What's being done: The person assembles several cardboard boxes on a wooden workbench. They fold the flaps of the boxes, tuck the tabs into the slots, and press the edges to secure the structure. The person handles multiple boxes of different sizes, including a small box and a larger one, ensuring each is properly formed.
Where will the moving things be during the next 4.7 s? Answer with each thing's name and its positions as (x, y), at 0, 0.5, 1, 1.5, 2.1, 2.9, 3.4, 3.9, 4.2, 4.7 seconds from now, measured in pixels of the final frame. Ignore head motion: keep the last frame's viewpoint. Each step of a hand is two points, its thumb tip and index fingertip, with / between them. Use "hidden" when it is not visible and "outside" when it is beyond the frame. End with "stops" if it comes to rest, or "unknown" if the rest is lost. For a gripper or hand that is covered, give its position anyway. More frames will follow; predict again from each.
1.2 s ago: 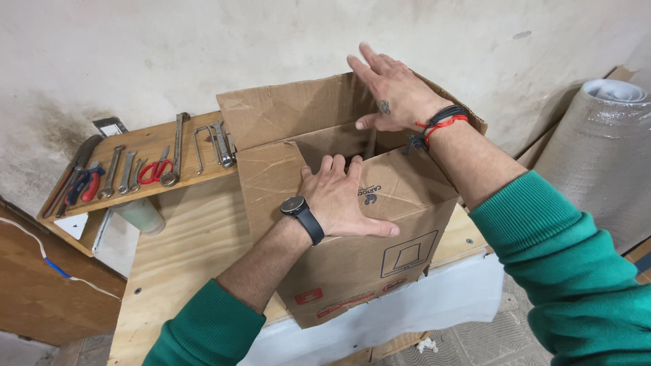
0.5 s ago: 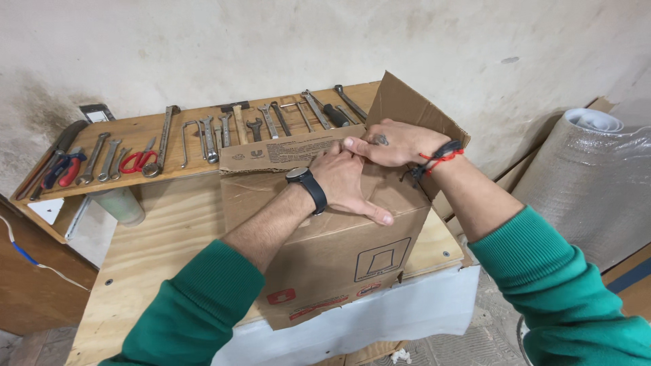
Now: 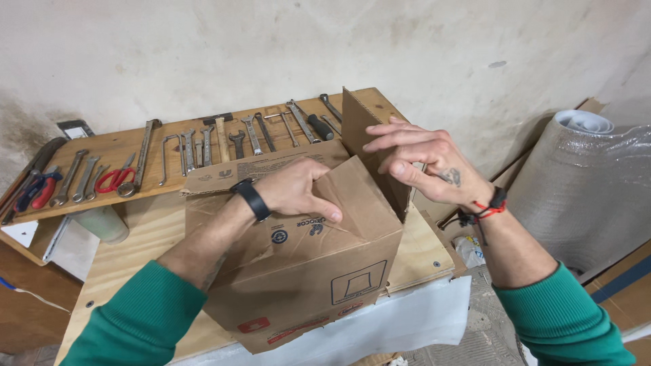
brown printed cardboard box: (297, 236) (289, 246) (288, 253) (284, 250) (289, 249) (258, 265) outside outside (262, 276) (309, 243)
left hand: (344, 225)/(340, 201) (333, 220)/(330, 210) (345, 209)/(321, 192) (342, 194)/(320, 195) (307, 201)/(310, 180) outside unknown
right hand: (392, 166)/(379, 171) (323, 149)/(347, 174) (305, 171)/(295, 154) (302, 193)/(292, 179) (363, 207)/(360, 168) (304, 228)/(293, 227) (137, 296)/(139, 322) (237, 262)/(233, 288) (366, 251)/(377, 262) (391, 256)/(380, 247)

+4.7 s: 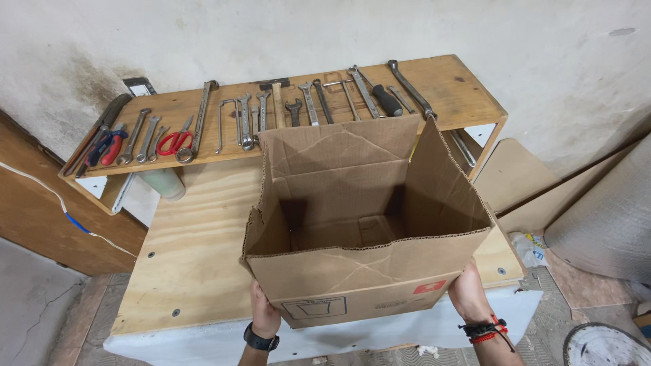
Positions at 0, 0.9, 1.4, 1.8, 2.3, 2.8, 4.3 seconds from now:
brown printed cardboard box: (361, 229) (370, 227) (364, 232) (365, 240) (360, 241) (361, 240) (367, 241)
left hand: (257, 287)/(267, 266) (340, 283)/(320, 227) (389, 302)/(366, 232) (387, 303)/(367, 231) (411, 285)/(381, 209) (406, 258)/(377, 236) (419, 253)/(441, 225)
right hand: (451, 255)/(439, 243) (367, 258)/(362, 239) (356, 170)/(361, 140) (357, 175)/(364, 142) (391, 222)/(375, 209) (449, 207)/(457, 226) (434, 172)/(472, 199)

